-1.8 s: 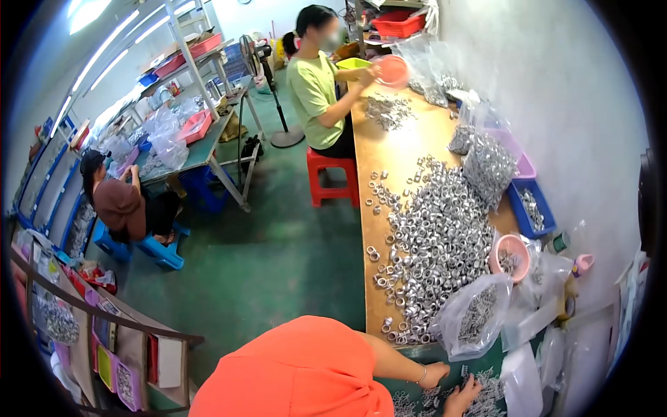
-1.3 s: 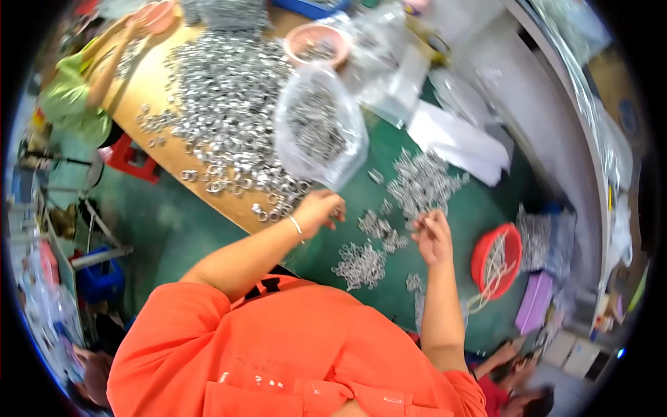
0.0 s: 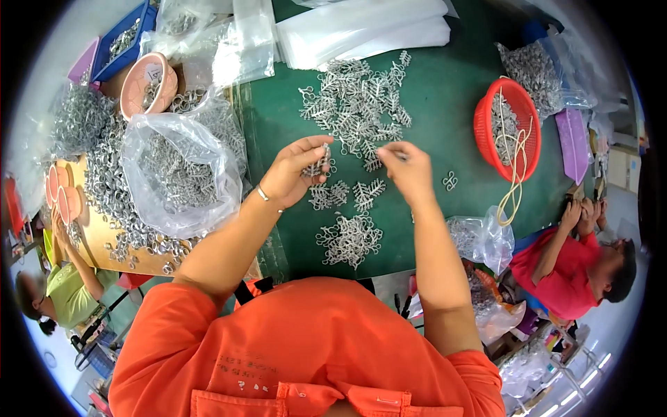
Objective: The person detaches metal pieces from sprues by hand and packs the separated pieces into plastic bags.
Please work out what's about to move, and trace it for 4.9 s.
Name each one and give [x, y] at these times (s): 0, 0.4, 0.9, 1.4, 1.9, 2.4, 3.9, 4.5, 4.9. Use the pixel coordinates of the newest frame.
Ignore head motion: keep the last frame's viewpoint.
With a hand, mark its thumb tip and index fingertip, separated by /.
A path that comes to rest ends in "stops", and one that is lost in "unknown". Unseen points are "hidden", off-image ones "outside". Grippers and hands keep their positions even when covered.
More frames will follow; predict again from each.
bunch of gray metal sprues: [401, 157] [417, 175] [413, 171] [438, 175] [426, 167] [391, 135] hidden hidden hidden
bunch of gray metal sprues: [317, 163] [321, 163] [325, 164] [315, 136] [335, 145] [358, 132] hidden hidden hidden
metal sprue with looped pieces: hidden hidden hidden hidden hidden hidden hidden [367, 174] [362, 157]
left hand: [325, 151]/[325, 146] [348, 148]/[352, 131] [335, 140]/[334, 145] [336, 134]/[331, 133] [344, 130]/[347, 122] [358, 141]/[355, 123] [158, 176]/[143, 167] [319, 188]/[318, 174] [301, 182]/[307, 171]
right hand: [380, 155]/[386, 151] [421, 171]/[420, 160] [411, 156]/[405, 148] [447, 160]/[439, 156] [431, 151]/[425, 139] [378, 138]/[394, 121] [287, 109]/[287, 99] [362, 174]/[366, 165] [369, 167]/[373, 156]

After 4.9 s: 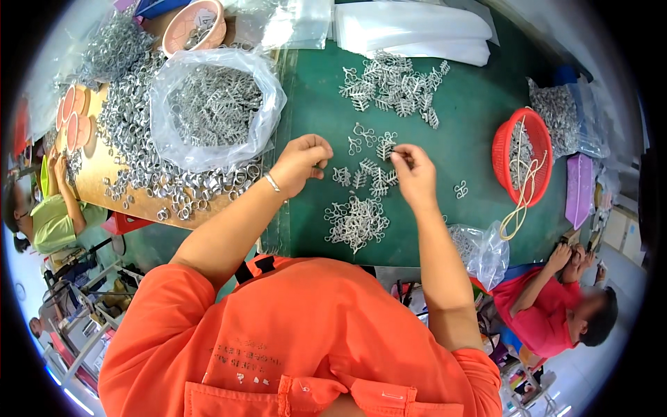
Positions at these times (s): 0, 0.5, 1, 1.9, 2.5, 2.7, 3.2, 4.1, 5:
metal sprue with looped pieces: [387, 147] [427, 166] [390, 176] [350, 184] [354, 223] [355, 243] [354, 230] [351, 242] [345, 218]
left hand: [327, 152]/[335, 144] [363, 161]/[364, 149] [389, 164]/[390, 170] [343, 178]/[339, 180] [336, 225]/[335, 222] [337, 232]/[336, 244] [335, 225]/[335, 236] [337, 238]/[333, 243] [332, 215]/[327, 210]
right hand: [392, 157]/[397, 148] [432, 166]/[432, 152] [397, 173]/[400, 156] [360, 197]/[353, 178] [358, 241]/[390, 229] [360, 249]/[382, 250] [372, 224]/[371, 213] [361, 238]/[355, 232] [346, 228]/[350, 208]

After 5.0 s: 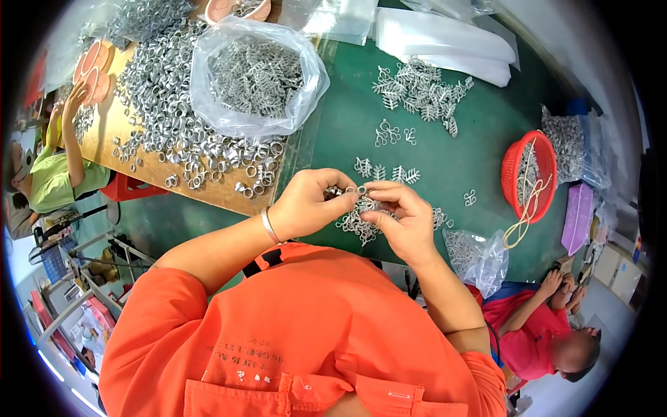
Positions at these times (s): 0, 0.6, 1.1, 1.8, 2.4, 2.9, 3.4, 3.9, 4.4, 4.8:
metal sprue with looped pieces: [367, 202] [381, 161] hidden hidden hidden hidden hidden hidden hidden hidden
small bunch of metal sprues: hidden hidden hidden [408, 173] [398, 175] [430, 181] [418, 191] [393, 166] [387, 164] hidden
left hand: [355, 198]/[350, 193] [328, 197]/[324, 190] [285, 90]/[284, 78] [361, 160]/[366, 153] [370, 168]/[372, 157] [363, 162]/[358, 155] [361, 157]/[367, 144] [378, 173]/[377, 154] [365, 166]/[360, 162] [370, 124]/[372, 113]
right hand: [367, 213]/[374, 193] [387, 148]/[375, 144] [391, 151]/[394, 143] [411, 179]/[413, 175] [380, 173]/[383, 164] [423, 175]/[428, 164] [412, 189]/[419, 184] [390, 165]/[389, 164] [383, 160]/[387, 152] [430, 126]/[437, 123]

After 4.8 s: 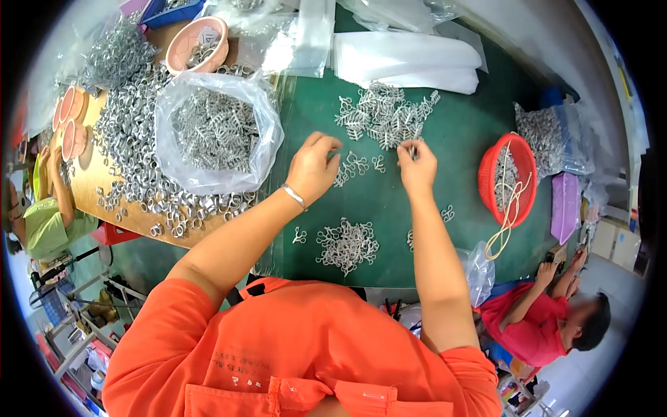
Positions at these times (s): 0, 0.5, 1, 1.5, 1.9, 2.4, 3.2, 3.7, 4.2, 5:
bunch of gray metal sprues: hidden [394, 162] [413, 180] [376, 142] [319, 148] hidden hidden hidden hidden hidden
bunch of gray metal sprues: hidden [350, 156] [352, 134] [348, 150] [266, 179] hidden hidden hidden hidden hidden
handful of branched metal sprues: hidden hidden hidden hidden hidden hidden [407, 184] [396, 188] [398, 193] [422, 200]
left hand: [336, 158]/[337, 146] [359, 161]/[354, 145] [352, 132]/[350, 123] [345, 148]/[343, 143] [289, 170]/[280, 159] [169, 142]/[159, 119] [354, 175]/[349, 162] [366, 183]/[361, 177] [378, 189]/[383, 177] [407, 157]/[405, 157]
right hand: [399, 148]/[406, 143] [388, 172]/[392, 163] [401, 183]/[408, 170] [375, 146]/[376, 140] [320, 153]/[316, 143] [262, 127]/[250, 110] [395, 185]/[405, 172] [388, 189]/[397, 185] [392, 195]/[403, 188] [416, 201]/[417, 196]

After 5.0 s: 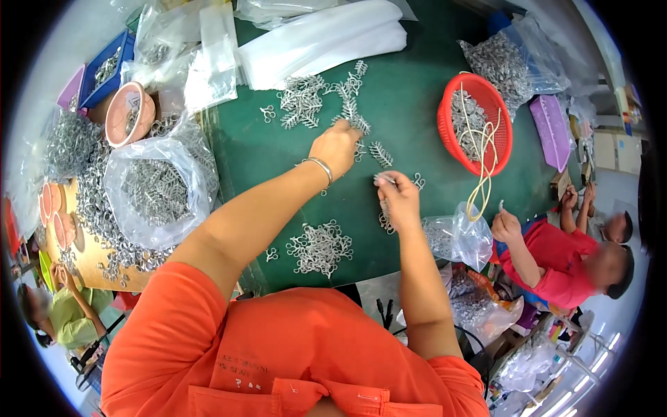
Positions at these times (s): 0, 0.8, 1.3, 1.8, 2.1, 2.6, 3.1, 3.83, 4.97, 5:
handful of branched metal sprues: [386, 179] [383, 160] [366, 182] [344, 196] [329, 207] [313, 218] [294, 218] [205, 218] hidden hidden
small shiny metal cylinder: [501, 205] [501, 205] [501, 205] [501, 205] [501, 205] [490, 204] [483, 202] [458, 194] [333, 220] [315, 201]
left hand: [353, 141]/[352, 141] [346, 171]/[346, 166] [349, 181]/[352, 185] [329, 187]/[341, 192] [332, 183]/[348, 187] [319, 192]/[335, 193] [298, 193]/[314, 191] [187, 187]/[201, 176] [312, 212]/[313, 209] [297, 196]/[301, 196]
right hand: [379, 182]/[379, 176] [381, 159]/[380, 151] [371, 177]/[362, 165] [357, 193]/[353, 178] [338, 210]/[336, 196] [504, 195]/[507, 189] [482, 207]/[486, 204] [466, 207]/[457, 197] [369, 232]/[362, 222] [376, 229]/[369, 219]

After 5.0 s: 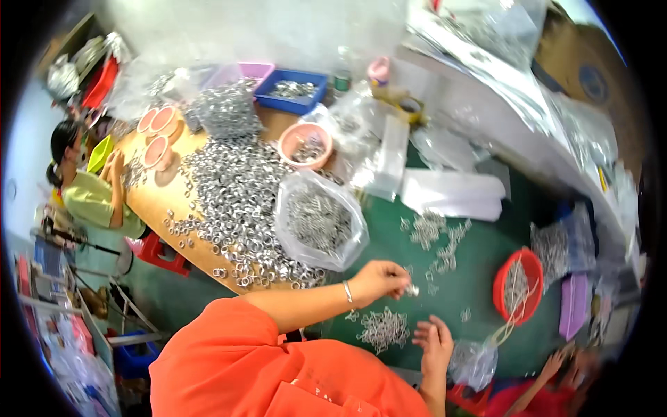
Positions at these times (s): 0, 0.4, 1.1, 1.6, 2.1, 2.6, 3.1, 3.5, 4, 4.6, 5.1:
small shiny metal cylinder: [412, 290] [254, 73] hidden hidden hidden hidden hidden hidden hidden hidden hidden
small metal ring piece: hidden hidden [429, 272] [426, 291] [422, 296] [422, 308] [418, 310] [418, 313] hidden hidden hidden
looped metal hook piece: hidden hidden [429, 288] [429, 288] [429, 288] [429, 288] [429, 288] [429, 288] [429, 288] [429, 287] [407, 286]
left hand: [406, 281]/[407, 282] [246, 77]/[257, 78] [403, 271]/[409, 264] [381, 275]/[388, 259] [403, 304]/[410, 293] [417, 306]/[420, 302] [413, 309]/[414, 308] [413, 312]/[413, 311] [402, 309]/[404, 307] [391, 302]/[394, 300] [388, 287]/[398, 277]
right hand: [433, 325]/[430, 318] [415, 320]/[412, 316] [426, 274]/[431, 267] [432, 293]/[433, 291] [423, 297]/[427, 296] [422, 312]/[427, 311] [442, 327]/[447, 322] [428, 320]/[430, 315] [442, 336]/[446, 334] [428, 292]/[433, 287] [404, 290]/[410, 283]

